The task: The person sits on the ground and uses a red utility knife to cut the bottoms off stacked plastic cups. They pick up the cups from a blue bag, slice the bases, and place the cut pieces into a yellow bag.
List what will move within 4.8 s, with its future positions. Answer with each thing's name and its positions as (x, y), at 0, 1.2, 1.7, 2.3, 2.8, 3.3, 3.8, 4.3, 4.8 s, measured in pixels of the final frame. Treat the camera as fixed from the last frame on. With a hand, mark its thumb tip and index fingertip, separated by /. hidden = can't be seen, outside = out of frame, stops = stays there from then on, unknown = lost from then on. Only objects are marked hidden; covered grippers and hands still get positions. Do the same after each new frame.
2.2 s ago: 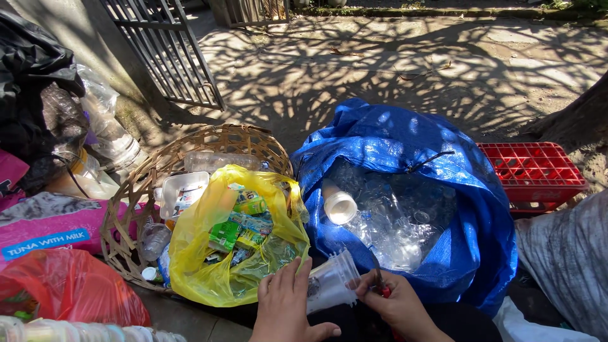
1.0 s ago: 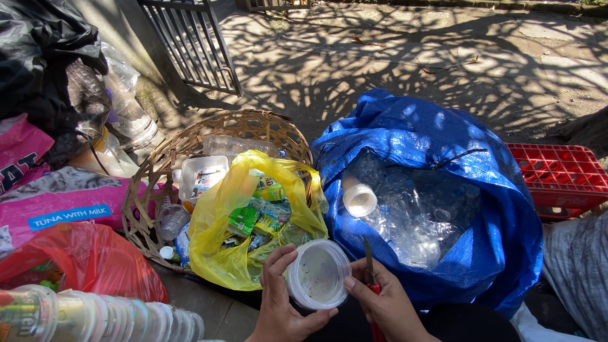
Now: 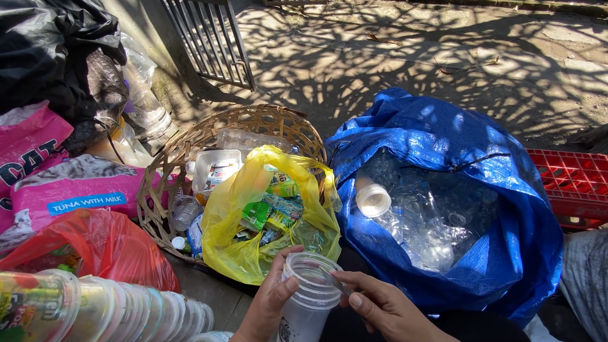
short stack of clear plastic cups: (307, 299) (297, 296) (293, 295) (291, 290) (282, 273) (266, 249) (260, 249) (266, 252) (272, 253)
red utility knife: (353, 296) (329, 271) (323, 266) (317, 262) (306, 246) (313, 228) (302, 256) (323, 257) (320, 251)
left hand: (293, 280)/(303, 246) (282, 254)/(302, 253) (284, 255)/(293, 248) (282, 256)/(279, 245) (283, 252)/(260, 245) (280, 262)/(249, 245) (288, 263)/(263, 242) (289, 265)/(264, 246) (291, 269)/(260, 245)
right hand: (353, 294)/(333, 275) (328, 269)/(312, 265) (321, 267)/(305, 257) (316, 264)/(301, 256) (306, 250)/(294, 238) (312, 225)/(299, 222) (300, 255)/(292, 236) (303, 254)/(294, 242) (305, 249)/(293, 238)

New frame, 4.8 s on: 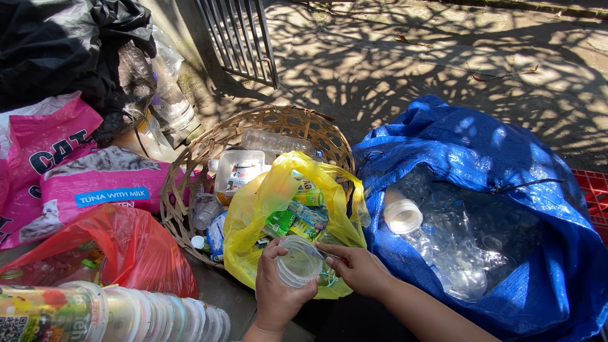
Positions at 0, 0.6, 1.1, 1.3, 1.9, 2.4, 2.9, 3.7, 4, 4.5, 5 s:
short stack of clear plastic cups: (297, 264) (302, 269) (307, 274) (308, 278) (306, 259) (299, 263) (298, 262) (299, 277) (304, 283) (302, 290) (302, 297)
red utility knife: (346, 264) (357, 264) (358, 266) (358, 265) (349, 264) (344, 270) (342, 269) (347, 258) (350, 245) (339, 265) (335, 268)
left hand: (315, 281)/(285, 254) (314, 290)/(291, 247) (314, 293)/(296, 250) (314, 293)/(299, 250) (336, 287)/(289, 235) (322, 281)/(283, 238) (322, 281)/(290, 236) (309, 282)/(293, 241) (300, 276)/(291, 244) (283, 260)/(288, 239) (288, 254)/(299, 246)
right hand: (331, 262)/(317, 248) (335, 264)/(322, 251) (336, 267)/(323, 254) (335, 267)/(323, 256) (332, 262)/(327, 251) (332, 270)/(324, 259) (335, 269)/(321, 250) (336, 260)/(322, 252) (340, 240)/(330, 229) (328, 265)/(315, 247) (329, 270)/(316, 255)

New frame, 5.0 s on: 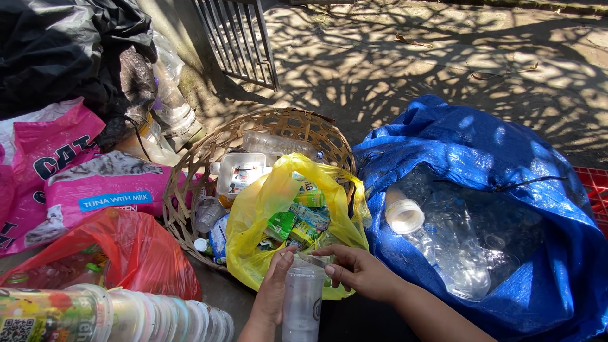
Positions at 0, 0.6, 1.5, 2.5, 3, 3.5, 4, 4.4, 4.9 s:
short stack of clear plastic cups: (302, 298) (304, 300) (305, 289) (302, 296) (308, 299) (306, 283) (304, 295) (305, 297) (307, 288)
red utility knife: (334, 269) (336, 268) (349, 243) (338, 259) (327, 264) (350, 241) (332, 256) (328, 257) (323, 255)
left hand: (288, 255)/(299, 248) (290, 255)/(302, 251) (280, 263)/(282, 246) (277, 256)/(298, 257) (284, 256)/(287, 259) (284, 258)/(274, 253) (270, 251)/(296, 252) (287, 254)/(295, 253) (281, 257)/(279, 253)
right hand: (328, 271)/(316, 256) (328, 268)/(314, 260) (339, 236)/(333, 231) (330, 260)/(315, 252) (321, 264)/(307, 254) (343, 234)/(335, 226) (324, 256)/(310, 245) (321, 257)/(309, 249) (318, 251)/(307, 245)

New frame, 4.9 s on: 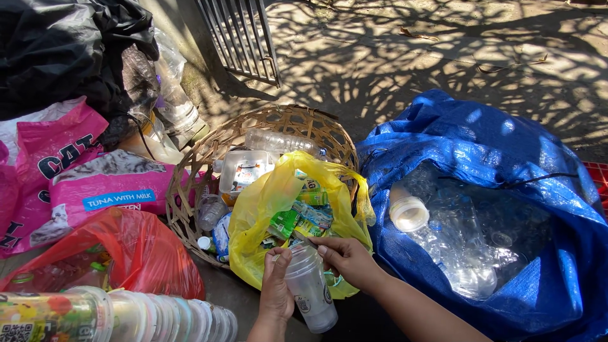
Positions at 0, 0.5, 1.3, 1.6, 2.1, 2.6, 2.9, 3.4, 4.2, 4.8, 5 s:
short stack of clear plastic cups: (310, 287) (306, 291) (308, 296) (308, 290) (303, 286) (309, 257) (316, 252) (314, 279) (316, 276) (305, 264) (304, 260)
red utility knife: (326, 254) (350, 255) (331, 255) (345, 243) (351, 257) (356, 269) (368, 276) (374, 319) (349, 312) (340, 287) (358, 266)
left hand: (284, 256)/(282, 252) (268, 253)/(298, 252) (282, 253)/(299, 253) (278, 257)/(285, 244) (263, 260)/(286, 241) (314, 283)/(286, 241) (318, 288)/(297, 249) (297, 290)/(293, 277) (306, 299)/(308, 282) (299, 289)/(297, 277) (294, 277)/(290, 272)
right hand: (321, 250)/(310, 244) (332, 245)/(319, 231) (324, 256)/(312, 248) (336, 238)/(328, 231) (339, 234)/(339, 229) (334, 261)/(331, 255) (346, 268)/(343, 258) (356, 289)/(345, 273) (342, 308)/(324, 285) (333, 283)/(320, 263) (350, 256)/(340, 240)

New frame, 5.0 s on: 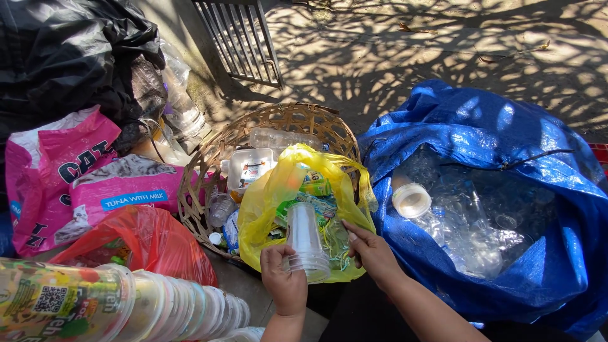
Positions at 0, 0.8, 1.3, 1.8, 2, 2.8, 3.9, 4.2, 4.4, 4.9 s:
short stack of clear plastic cups: (306, 242) (302, 239) (298, 240) (307, 242) (306, 245) (301, 245) (302, 253) (299, 254) (298, 246) (305, 250)
red utility knife: (359, 247) (339, 252) (350, 275) (343, 265) (339, 259) (357, 239) (331, 257) (329, 257) (348, 242) (340, 262)
left hand: (298, 259)/(293, 254) (294, 256)/(287, 254) (285, 252)/(274, 254) (293, 253)/(285, 254) (296, 254)/(285, 251) (290, 255)/(284, 251) (295, 259)/(288, 255) (294, 260)/(287, 256) (289, 258)/(282, 262) (291, 256)/(285, 246)
right hand: (351, 237)/(341, 224) (330, 252)/(318, 238) (332, 251)/(317, 235) (330, 255)/(316, 235) (330, 256)/(315, 244) (350, 234)/(340, 222) (326, 258)/(311, 246) (324, 259)/(310, 248) (341, 238)/(332, 225) (328, 256)/(312, 243)

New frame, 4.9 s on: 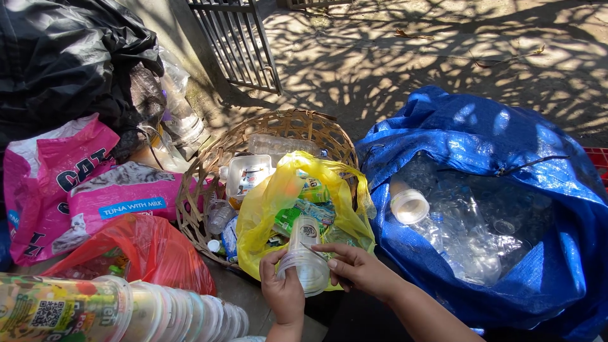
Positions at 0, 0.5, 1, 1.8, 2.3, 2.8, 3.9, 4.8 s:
short stack of clear plastic cups: (306, 256) (307, 259) (301, 253) (296, 251) (293, 249) (294, 250) (302, 251) (304, 269)
red utility knife: (340, 269) (337, 265) (356, 271) (336, 263) (332, 259) (331, 259) (351, 261) (334, 271)
right hand: (329, 263)/(313, 250) (330, 264)/(315, 253) (341, 248)/(328, 234) (330, 261)/(317, 248) (326, 259)/(316, 246) (326, 258)/(315, 244) (332, 246)/(321, 227) (325, 267)/(310, 251)

